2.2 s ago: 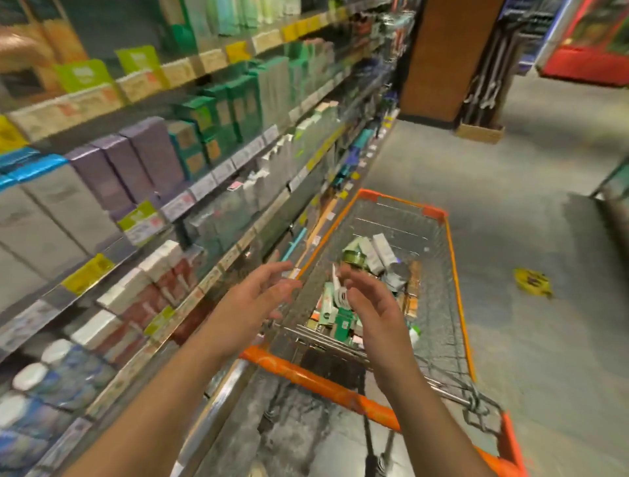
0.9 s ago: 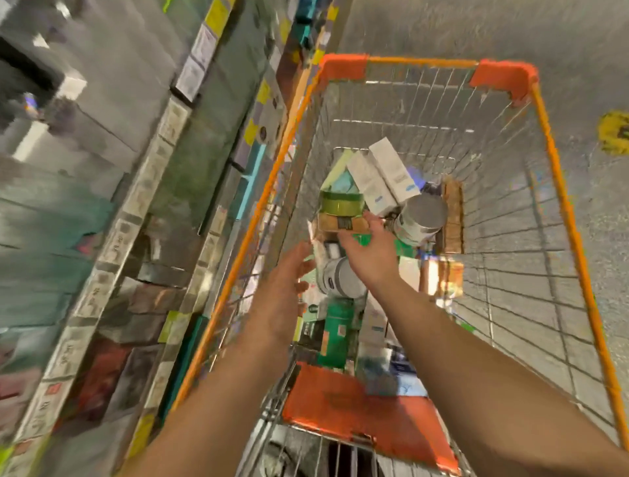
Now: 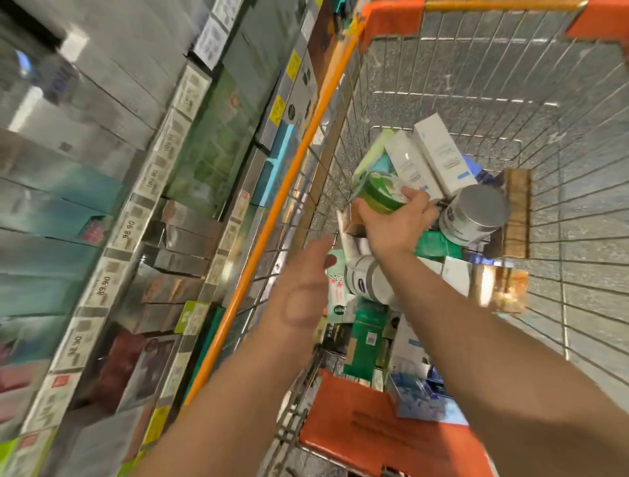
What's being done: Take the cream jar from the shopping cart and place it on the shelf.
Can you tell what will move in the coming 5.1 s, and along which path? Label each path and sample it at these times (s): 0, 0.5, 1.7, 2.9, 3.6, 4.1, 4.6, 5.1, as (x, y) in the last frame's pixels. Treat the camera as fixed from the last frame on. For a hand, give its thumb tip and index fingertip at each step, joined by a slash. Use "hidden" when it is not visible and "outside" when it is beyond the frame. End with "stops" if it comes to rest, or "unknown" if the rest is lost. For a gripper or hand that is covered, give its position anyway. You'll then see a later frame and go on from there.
green aloe vera gel jar: (379, 193) (311, 231) hidden hidden hidden hidden hidden hidden
left hand: (324, 238)/(332, 241) (45, 214)/(135, 163) unknown
right hand: (358, 201)/(402, 193) (231, 270)/(400, 183) unknown

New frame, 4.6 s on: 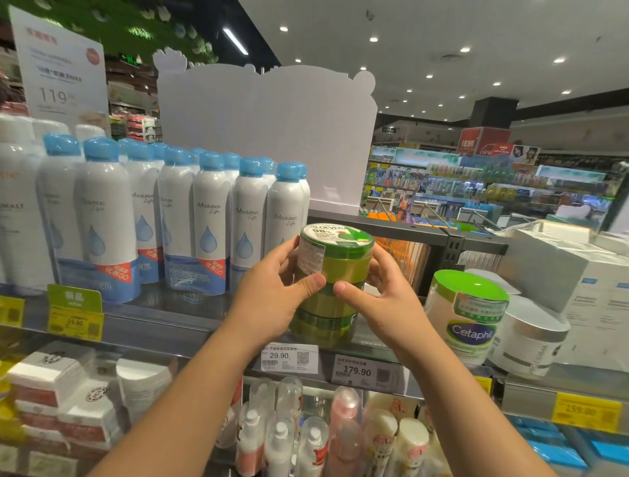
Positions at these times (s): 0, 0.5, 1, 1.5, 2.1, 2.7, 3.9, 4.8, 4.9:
left hand: (321, 278)/(305, 230) (321, 275)/(308, 230) (301, 291)/(281, 248) (279, 365)/(294, 337) outside unknown
right hand: (334, 288)/(354, 242) (330, 283)/(349, 238) (345, 292)/(372, 262) (380, 394)/(400, 359) outside unknown

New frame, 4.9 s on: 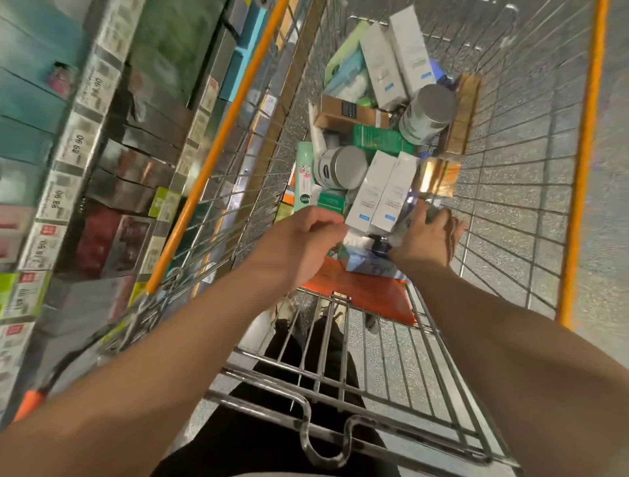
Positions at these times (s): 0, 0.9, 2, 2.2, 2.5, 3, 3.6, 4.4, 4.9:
white Cetaphil jar with green lid: (425, 216) (274, 175) hidden hidden hidden hidden hidden hidden hidden
left hand: (348, 223)/(349, 218) (180, 135)/(293, 153) unknown

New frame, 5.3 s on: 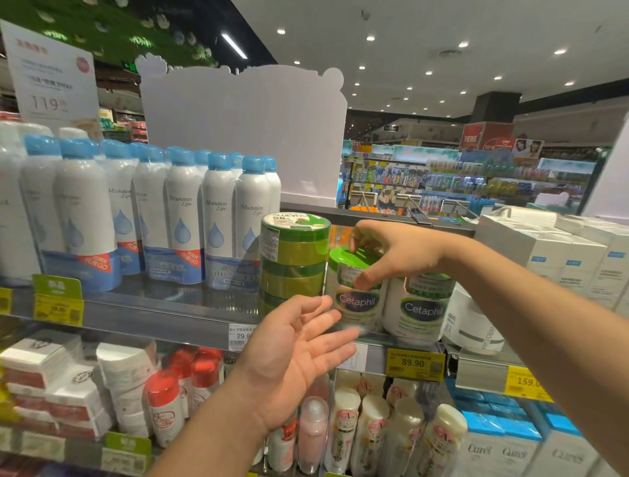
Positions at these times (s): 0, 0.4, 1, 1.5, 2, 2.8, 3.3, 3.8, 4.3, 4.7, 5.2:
left hand: (324, 301)/(336, 298) (325, 304)/(339, 295) (285, 325)/(316, 317) (285, 396)/(323, 385) outside unknown
right hand: (353, 286)/(353, 252) (354, 230)/(355, 219) (353, 289)/(350, 261) (351, 387)/(348, 355) outside unknown

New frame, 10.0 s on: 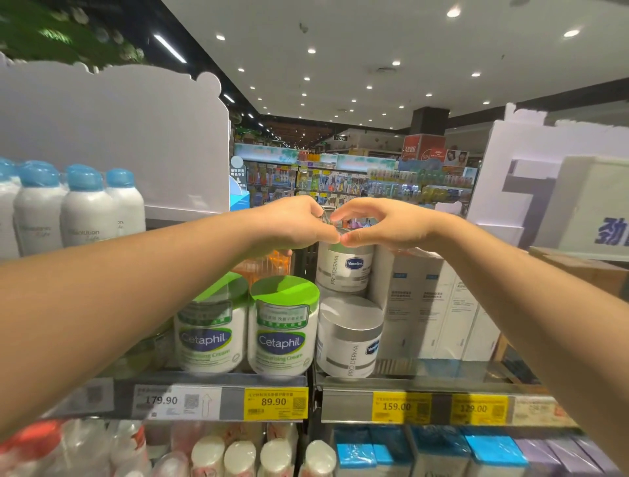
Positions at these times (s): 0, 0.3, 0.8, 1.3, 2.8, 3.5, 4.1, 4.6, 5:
left hand: (342, 235)/(326, 219) (356, 212)/(333, 185) (378, 301)/(363, 262) outside/(410, 469) unknown
right hand: (339, 241)/(329, 218) (342, 215)/(333, 184) (418, 293)/(393, 247) outside/(479, 474) unknown

